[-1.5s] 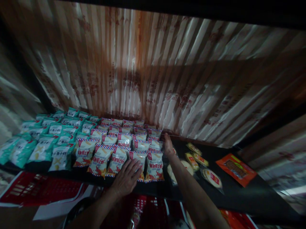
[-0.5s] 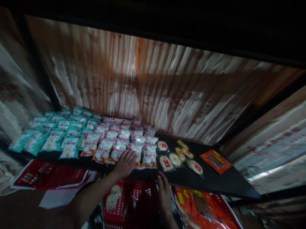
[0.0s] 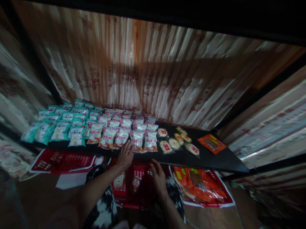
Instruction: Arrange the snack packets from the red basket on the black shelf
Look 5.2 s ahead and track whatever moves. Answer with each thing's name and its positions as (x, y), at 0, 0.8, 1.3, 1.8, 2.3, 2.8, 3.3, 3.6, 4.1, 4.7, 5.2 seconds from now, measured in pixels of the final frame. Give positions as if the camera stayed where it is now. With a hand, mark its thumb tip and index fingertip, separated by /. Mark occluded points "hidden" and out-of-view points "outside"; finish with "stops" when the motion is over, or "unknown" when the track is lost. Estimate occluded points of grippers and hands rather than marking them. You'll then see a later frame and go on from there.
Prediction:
teal snack packet: (77, 137) (77, 137) (77, 137) (77, 133) (79, 131) (82, 130) (79, 129) (80, 130) stops
left hand: (132, 154)/(135, 145) (131, 155)/(135, 146) (115, 149)/(118, 140) (80, 141)/(75, 134) (81, 138)/(76, 130) (83, 138)/(79, 129) (81, 139)/(75, 131) (82, 139)/(78, 131) (83, 140)/(77, 132) (60, 136)/(53, 130) (55, 131)/(46, 127)
right hand: (152, 165)/(152, 160) (141, 165)/(140, 161) (130, 161)/(131, 158) (109, 153)/(110, 151) (101, 150)/(102, 149) (91, 139)/(88, 135) (81, 137)/(77, 132) (84, 136)/(79, 130) (85, 140)/(80, 133) stops

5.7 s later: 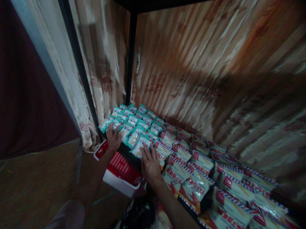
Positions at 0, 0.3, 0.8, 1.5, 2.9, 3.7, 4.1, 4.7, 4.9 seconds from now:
left hand: (120, 133)/(119, 126) (121, 133)/(119, 125) (123, 134)/(121, 126) (149, 161)/(151, 149) (174, 187)/(176, 172) (173, 182)/(173, 166) (171, 182)/(169, 164) (157, 168)/(151, 153) (158, 170)/(152, 153)
right hand: (145, 159)/(141, 148) (146, 160)/(141, 149) (145, 160)/(140, 148) (158, 173)/(157, 160) (178, 194)/(179, 179) (181, 196)/(184, 183) (183, 203)/(185, 187) (177, 199)/(178, 183) (178, 200)/(179, 184)

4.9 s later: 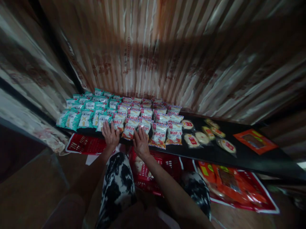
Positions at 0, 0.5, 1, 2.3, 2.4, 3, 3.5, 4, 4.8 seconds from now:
left hand: (119, 130)/(112, 122) (141, 142)/(140, 132) (137, 137)/(134, 128) (138, 138)/(135, 128) (137, 138)/(135, 128) (110, 125)/(106, 118) (111, 123)/(107, 116) (111, 123)/(106, 116) (109, 123)/(103, 116)
right hand: (135, 140)/(134, 131) (155, 144)/(156, 134) (156, 143)/(158, 133) (157, 142)/(161, 131) (156, 140)/(159, 130) (132, 125)/(131, 118) (125, 119)/(125, 113) (116, 118)/(116, 113) (109, 117)/(109, 112)

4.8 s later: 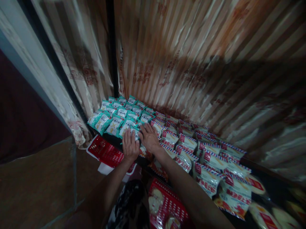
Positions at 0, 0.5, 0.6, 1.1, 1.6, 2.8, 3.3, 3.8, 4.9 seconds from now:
left hand: (137, 141)/(134, 130) (138, 140)/(134, 130) (138, 140)/(134, 130) (138, 141)/(134, 131) (138, 143)/(134, 132) (160, 158)/(159, 145) stops
right hand: (139, 133)/(140, 126) (142, 132)/(143, 126) (144, 132)/(145, 126) (149, 136)/(149, 130) (154, 141)/(154, 133) (160, 141)/(160, 134) (158, 136)/(160, 128) (155, 133)/(158, 127) (157, 124)/(160, 121)

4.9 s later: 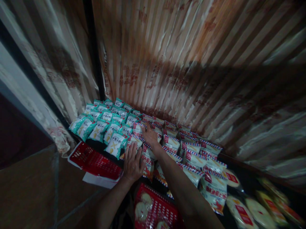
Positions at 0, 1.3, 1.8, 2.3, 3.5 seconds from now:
white snack packet with striped edges: (147, 163) (147, 163) (147, 163) (147, 163) (146, 154)

